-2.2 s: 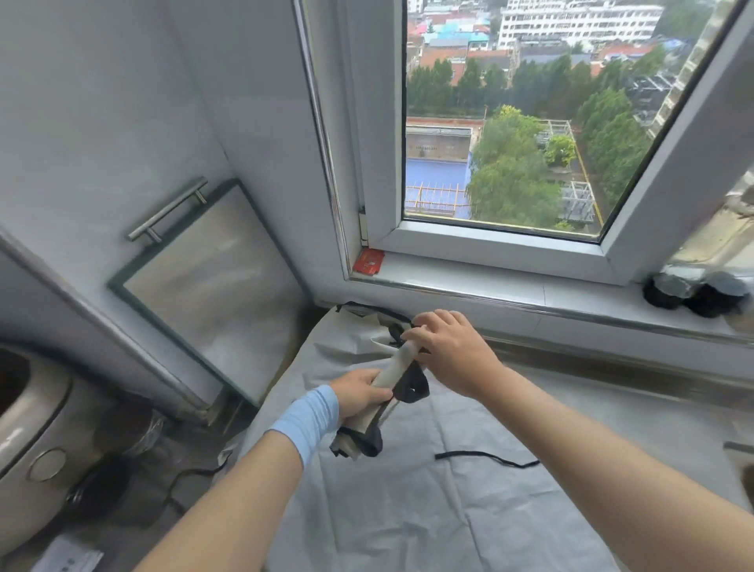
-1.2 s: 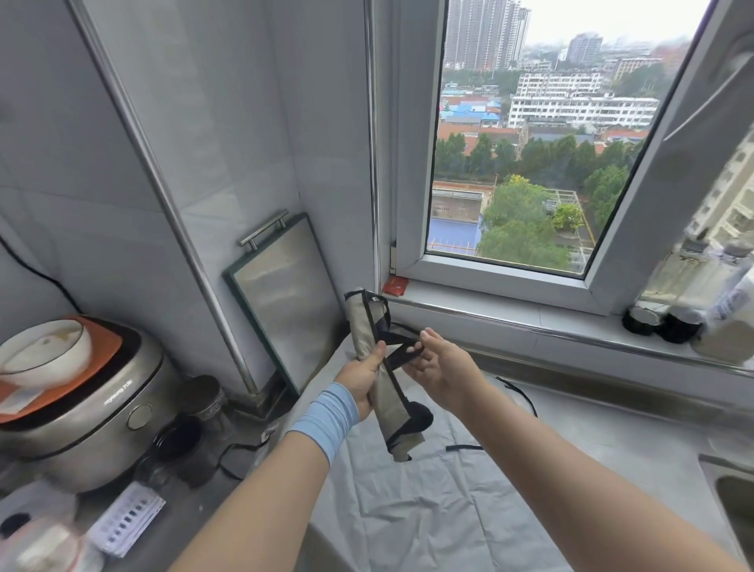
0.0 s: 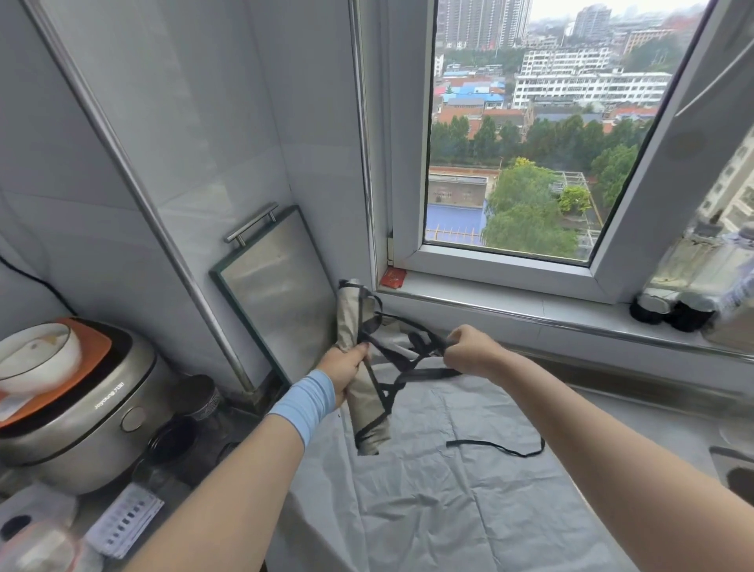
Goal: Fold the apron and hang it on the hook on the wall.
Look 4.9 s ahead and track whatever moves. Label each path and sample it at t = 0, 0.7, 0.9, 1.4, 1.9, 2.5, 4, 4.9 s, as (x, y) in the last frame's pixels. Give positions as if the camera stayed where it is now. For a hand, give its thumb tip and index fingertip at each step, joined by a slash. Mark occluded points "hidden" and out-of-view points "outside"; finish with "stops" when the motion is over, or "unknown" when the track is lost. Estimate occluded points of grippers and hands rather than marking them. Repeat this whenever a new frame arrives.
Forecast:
beige apron with black straps: (359, 368) (389, 371) (387, 368) (388, 362) (385, 346) (347, 340) (414, 455) (413, 437)
left hand: (368, 346)/(370, 358) (405, 383)/(402, 374) (408, 372)/(406, 358) (417, 347)/(405, 345) (412, 356)/(405, 344) (371, 350)/(367, 344) (421, 440)/(405, 444) (398, 438)/(399, 443)
right hand: (449, 361)/(442, 355) (418, 326)/(463, 290) (415, 325)/(409, 314) (418, 337)/(411, 344) (409, 331)/(398, 334) (470, 304)/(473, 305) (430, 480)/(420, 443) (419, 444)/(418, 432)

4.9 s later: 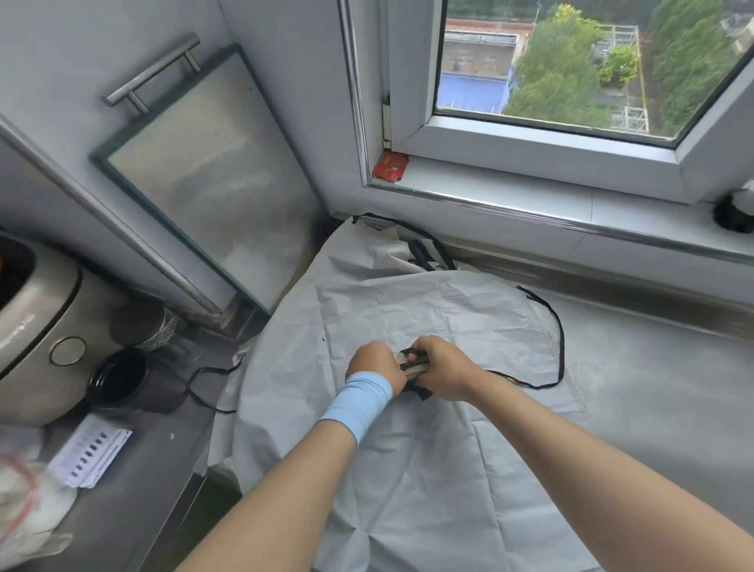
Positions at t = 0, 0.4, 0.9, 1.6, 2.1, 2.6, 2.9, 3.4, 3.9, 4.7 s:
beige apron with black straps: (409, 370) (411, 364) (412, 369) (425, 370) (432, 369) (412, 377) (413, 363) (410, 368) (403, 369) (423, 376)
left hand: (390, 372)/(392, 376) (413, 375)/(416, 375) (397, 358)/(411, 354) (418, 383)/(431, 346) (412, 360)/(415, 368) (404, 374)/(405, 373) (394, 369)/(402, 368) (397, 364)/(397, 359) (401, 351)/(402, 348) (406, 365)/(415, 368)
right hand: (416, 377)/(415, 365) (421, 370)/(413, 354) (421, 365)/(415, 357) (430, 357)/(431, 366) (433, 354)/(427, 364) (416, 367)/(409, 358) (418, 363)/(412, 350) (419, 366)/(412, 365) (403, 371)/(406, 365) (417, 371)/(416, 366)

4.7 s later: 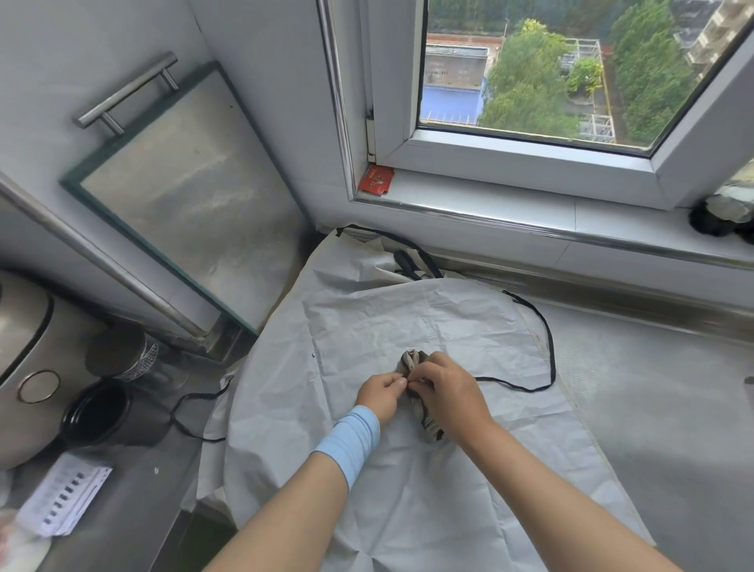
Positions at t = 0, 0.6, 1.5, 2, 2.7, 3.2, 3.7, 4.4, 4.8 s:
beige apron with black straps: (418, 392) (417, 383) (417, 357) (383, 371) (343, 306) (346, 5) outside outside hidden
left hand: (401, 381)/(410, 384) (417, 387)/(417, 385) (408, 336)/(422, 338) (365, 335)/(365, 344) (305, 209)/(290, 235) outside outside unknown
right hand: (412, 387)/(411, 382) (429, 377)/(426, 386) (424, 316)/(424, 323) (376, 314)/(386, 328) (341, 195)/(344, 232) outside unknown

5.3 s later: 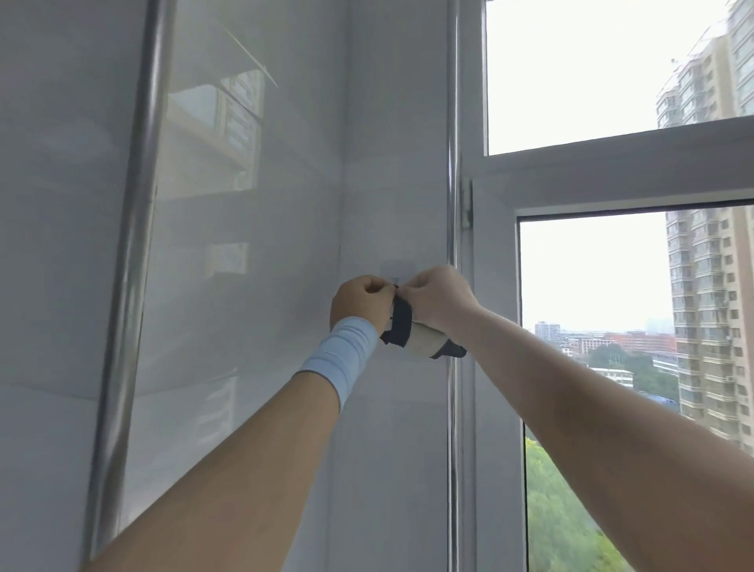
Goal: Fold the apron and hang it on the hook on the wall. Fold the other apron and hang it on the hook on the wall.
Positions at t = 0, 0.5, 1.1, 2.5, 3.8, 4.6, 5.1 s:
beige apron with black straps: (416, 334) (408, 319) (411, 319) (406, 323) hidden hidden hidden
left hand: (390, 287)/(396, 290) (381, 294)/(377, 300) (388, 289)/(385, 300) (382, 347)/(381, 323) unknown
right hand: (404, 291)/(403, 307) (407, 276)/(416, 281) (402, 281)/(416, 287) (434, 372)/(437, 326) unknown

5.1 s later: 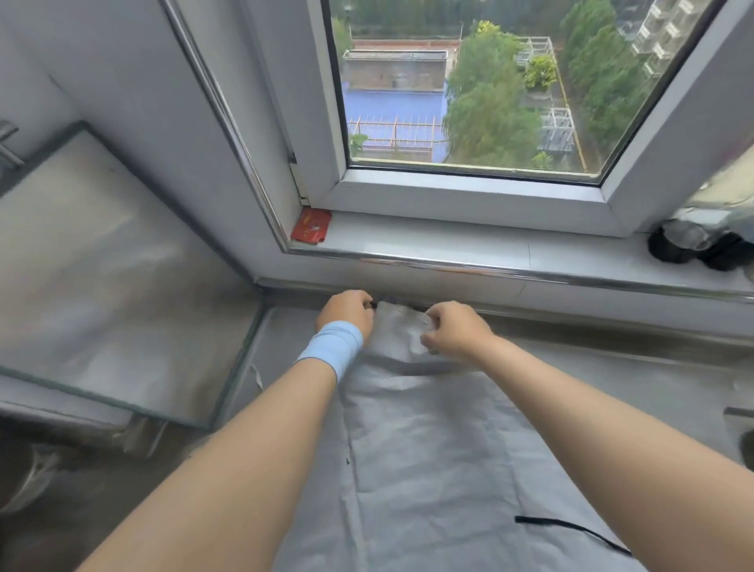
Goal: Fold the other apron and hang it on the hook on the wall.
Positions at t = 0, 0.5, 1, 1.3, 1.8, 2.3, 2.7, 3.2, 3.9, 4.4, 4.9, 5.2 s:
grey-beige apron with black straps: (430, 484) (436, 467) (449, 488) (452, 478) (456, 544) outside outside outside outside (520, 522) (544, 551) (536, 544)
left hand: (366, 306)/(369, 297) (352, 341)/(357, 315) (351, 480)/(351, 466) (343, 456)/(341, 418) outside outside outside outside outside/(458, 545) (449, 467)/(448, 433) (570, 485)/(566, 489) (514, 492)/(537, 480)
right hand: (431, 337)/(435, 336) (439, 329)/(405, 271) (393, 429)/(396, 386) (362, 510)/(370, 477) outside/(360, 535) outside outside outside outside/(507, 558) (490, 450)/(484, 452) (539, 433)/(530, 447) (589, 488)/(593, 469)

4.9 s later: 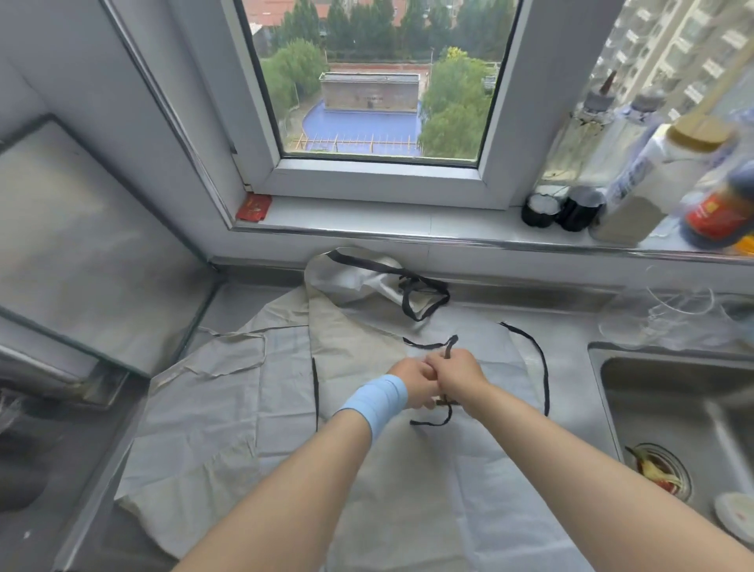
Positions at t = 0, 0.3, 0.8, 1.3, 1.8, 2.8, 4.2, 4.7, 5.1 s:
grey-beige apron with black straps: (430, 442) (433, 448) (428, 453) (430, 473) (441, 459) (421, 530) (383, 421) stops
left hand: (447, 388)/(447, 395) (415, 408)/(437, 401) (387, 404)/(395, 401) (400, 415)/(415, 418) (403, 422)/(406, 391) (446, 429)/(440, 455) (335, 362)/(341, 358) (347, 432)/(366, 410) (332, 338)/(348, 318)
right hand: (432, 358)/(425, 369) (474, 402)/(481, 390) (466, 408)/(453, 406) (414, 447)/(408, 452) (518, 416)/(514, 406) (418, 482)/(408, 485) (399, 341)/(380, 323) (400, 314)/(401, 327) (372, 347)/(353, 330)

